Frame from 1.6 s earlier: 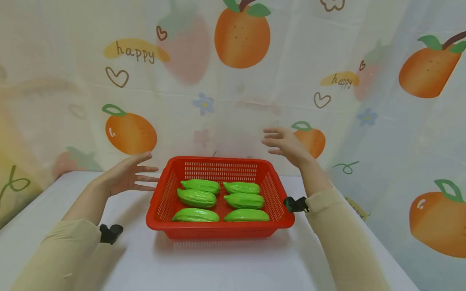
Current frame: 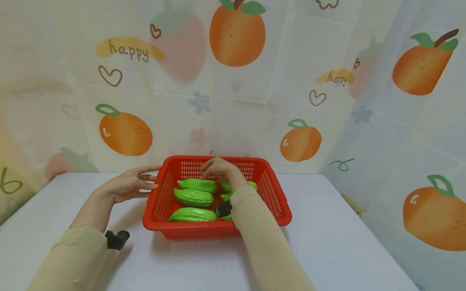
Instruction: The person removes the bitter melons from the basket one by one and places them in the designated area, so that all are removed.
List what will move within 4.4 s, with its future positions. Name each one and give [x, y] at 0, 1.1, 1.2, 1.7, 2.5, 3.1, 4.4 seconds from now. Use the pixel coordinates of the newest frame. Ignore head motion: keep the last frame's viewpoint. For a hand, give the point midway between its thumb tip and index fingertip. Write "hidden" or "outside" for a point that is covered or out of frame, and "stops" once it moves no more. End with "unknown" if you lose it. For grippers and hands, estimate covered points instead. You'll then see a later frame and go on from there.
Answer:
green bitter melon: [198, 185] [198, 185] [198, 184] [197, 182] [209, 161] [230, 155] [280, 158]
right hand: [196, 173] [200, 182] [200, 183] [199, 179] [209, 162] [229, 155] [277, 158]

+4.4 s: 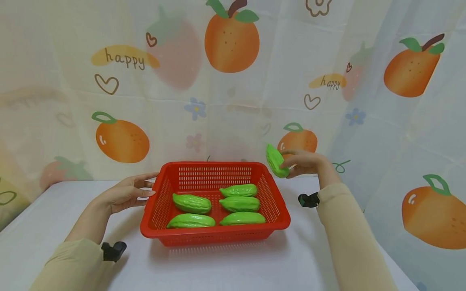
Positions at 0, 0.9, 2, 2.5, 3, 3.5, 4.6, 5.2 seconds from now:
green bitter melon: [277, 161] [283, 186] [289, 192] stops
right hand: [274, 161] [280, 186] [285, 192] [286, 192] [287, 193] [290, 185] [272, 145] [241, 145]

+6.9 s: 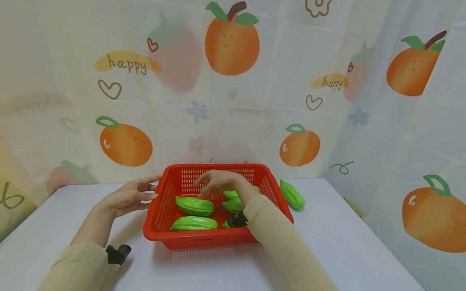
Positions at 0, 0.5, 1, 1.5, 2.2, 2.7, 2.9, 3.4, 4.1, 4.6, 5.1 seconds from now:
green bitter melon: [195, 206] [195, 206] [195, 206] [194, 205] [194, 201] [196, 192] [197, 188] [199, 176] [205, 158] [214, 151] [225, 146]
right hand: [193, 191] [196, 200] [198, 203] [198, 203] [198, 196] [199, 187] [200, 184] [202, 174] [208, 159] [219, 153] [230, 150]

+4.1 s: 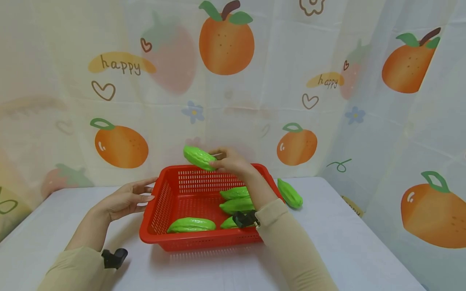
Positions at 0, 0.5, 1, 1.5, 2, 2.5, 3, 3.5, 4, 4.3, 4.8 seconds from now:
green bitter melon: [201, 158] [210, 151] [221, 146] [249, 146] [268, 148] [282, 155] [296, 167] [302, 177] [305, 185] [305, 188] [305, 191]
right hand: [204, 159] [215, 153] [226, 150] [253, 151] [273, 153] [286, 159] [297, 170] [303, 180] [307, 188] [307, 191] [307, 193]

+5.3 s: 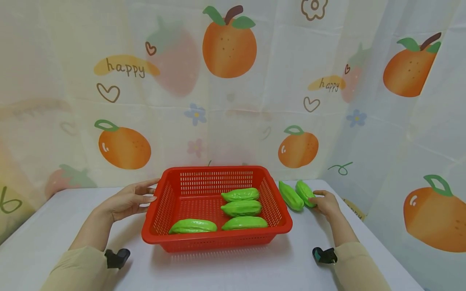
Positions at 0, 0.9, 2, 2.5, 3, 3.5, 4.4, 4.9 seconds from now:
right hand: [307, 196] [309, 194] [300, 163] [268, 166] [238, 179] [219, 190] [196, 206] [196, 217]

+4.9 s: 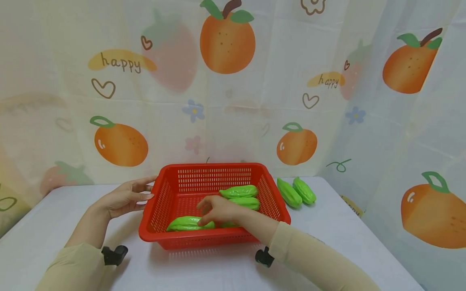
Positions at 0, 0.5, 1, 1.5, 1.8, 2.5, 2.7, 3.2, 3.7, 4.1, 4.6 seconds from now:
green bitter melon: [191, 224] [190, 224] [190, 224] [189, 224] [191, 220] [191, 202] [191, 198] [200, 186] [219, 176] [231, 170] [254, 163]
right hand: [194, 215] [195, 221] [196, 222] [195, 222] [194, 219] [193, 204] [194, 199] [203, 188] [221, 179] [233, 173] [255, 166]

